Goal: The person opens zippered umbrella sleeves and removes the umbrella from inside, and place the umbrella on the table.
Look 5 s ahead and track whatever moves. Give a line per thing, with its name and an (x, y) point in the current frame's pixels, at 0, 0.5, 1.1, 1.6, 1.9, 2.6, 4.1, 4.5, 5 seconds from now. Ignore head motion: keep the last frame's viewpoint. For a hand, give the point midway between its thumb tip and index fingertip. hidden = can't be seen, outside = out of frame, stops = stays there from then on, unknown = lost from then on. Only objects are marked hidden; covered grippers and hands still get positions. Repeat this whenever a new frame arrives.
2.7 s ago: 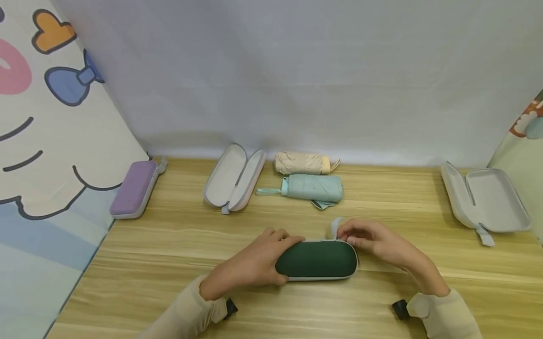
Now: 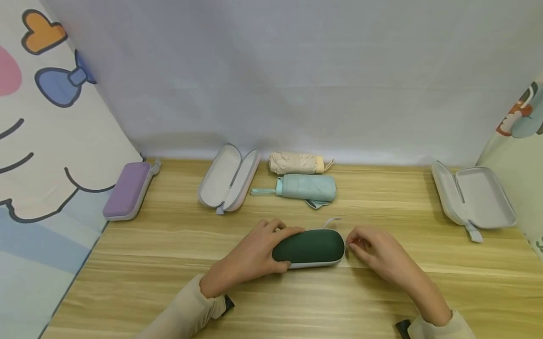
dark green zippered umbrella case: (300, 250) (300, 250) (299, 248) (298, 246) (299, 246) (301, 247) (307, 258) (307, 261) (306, 262)
left hand: (293, 242) (293, 241) (293, 239) (292, 237) (293, 237) (294, 238) (301, 243) (307, 243) (298, 273)
right hand: (340, 242) (341, 247) (341, 250) (337, 251) (338, 249) (335, 248) stops

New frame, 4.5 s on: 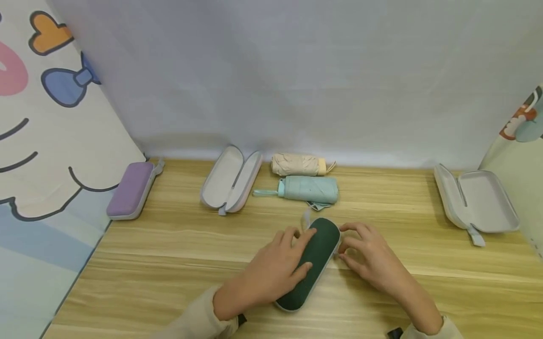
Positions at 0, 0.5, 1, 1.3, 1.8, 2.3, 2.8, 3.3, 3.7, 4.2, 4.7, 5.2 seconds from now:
left hand: (308, 245) (300, 275) (308, 270) (310, 268) (311, 264) (309, 267) (307, 266) (303, 259) (301, 257) (299, 254) (299, 251) (300, 249)
right hand: (334, 252) (334, 252) (334, 252) (333, 254) (331, 255) (329, 259) (331, 261) (332, 263) (332, 261) (337, 260) (343, 260) (347, 262)

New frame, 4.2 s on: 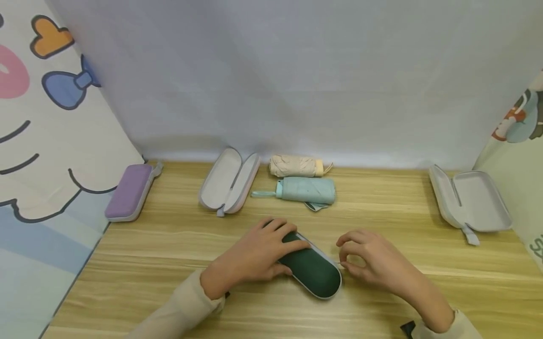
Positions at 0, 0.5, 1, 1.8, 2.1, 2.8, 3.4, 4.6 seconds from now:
right hand: (335, 259) (341, 259) (344, 262) (346, 271) (345, 274) (342, 277) (347, 260) (348, 242)

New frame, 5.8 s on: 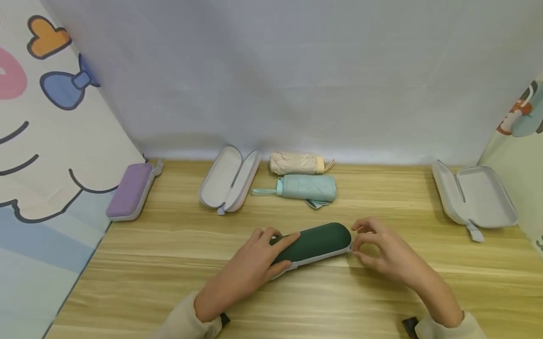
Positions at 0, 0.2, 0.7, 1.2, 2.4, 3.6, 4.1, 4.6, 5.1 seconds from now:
dark green zippered umbrella case: (305, 249) (307, 247) (310, 245) (311, 243) (317, 240) (322, 236) stops
left hand: (292, 244) (293, 243) (296, 241) (299, 239) (305, 236) (308, 233) (308, 233) (305, 237) (310, 248)
right hand: (346, 250) (344, 250) (339, 250) (338, 250) (326, 254) (316, 256) (318, 247) (320, 236) (321, 233)

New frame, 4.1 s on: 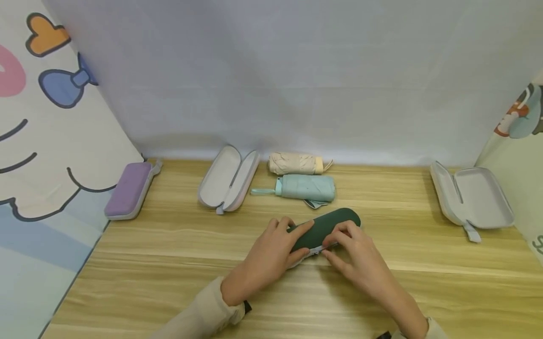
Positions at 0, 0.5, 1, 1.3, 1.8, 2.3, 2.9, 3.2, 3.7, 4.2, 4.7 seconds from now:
dark green zippered umbrella case: (320, 236) (321, 238) (322, 240) (329, 243) (336, 243) (338, 241) (341, 242) (343, 242) (345, 243) (349, 242) (350, 242)
left hand: (307, 233) (304, 236) (308, 248) (317, 259) (324, 274) (322, 285) (321, 285) (320, 283) (321, 282) (327, 272) (337, 248)
right hand: (317, 247) (319, 235) (320, 233) (322, 227) (325, 219) (326, 219) (330, 216) (331, 215) (336, 210) (343, 209) (345, 209)

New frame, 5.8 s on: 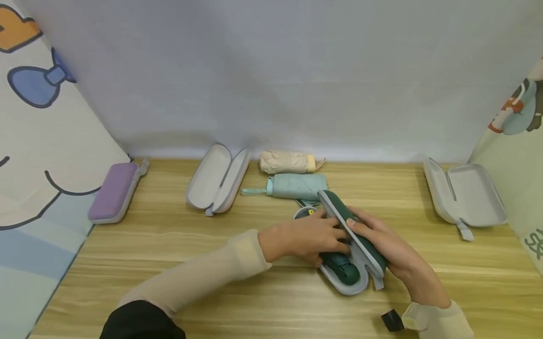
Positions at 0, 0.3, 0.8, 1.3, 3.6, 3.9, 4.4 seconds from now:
dark green zippered umbrella case: (344, 245) (345, 247) (349, 248) (360, 248) (380, 191) stops
dark green folded umbrella: (329, 249) (328, 248) (320, 244) (291, 220) (278, 213) stops
left hand: (329, 253) (330, 255) (323, 251) (297, 224) (143, 189) (130, 197) (130, 199)
right hand: (338, 210) (337, 211) (339, 213) (351, 212) (384, 174) (385, 168) (379, 172)

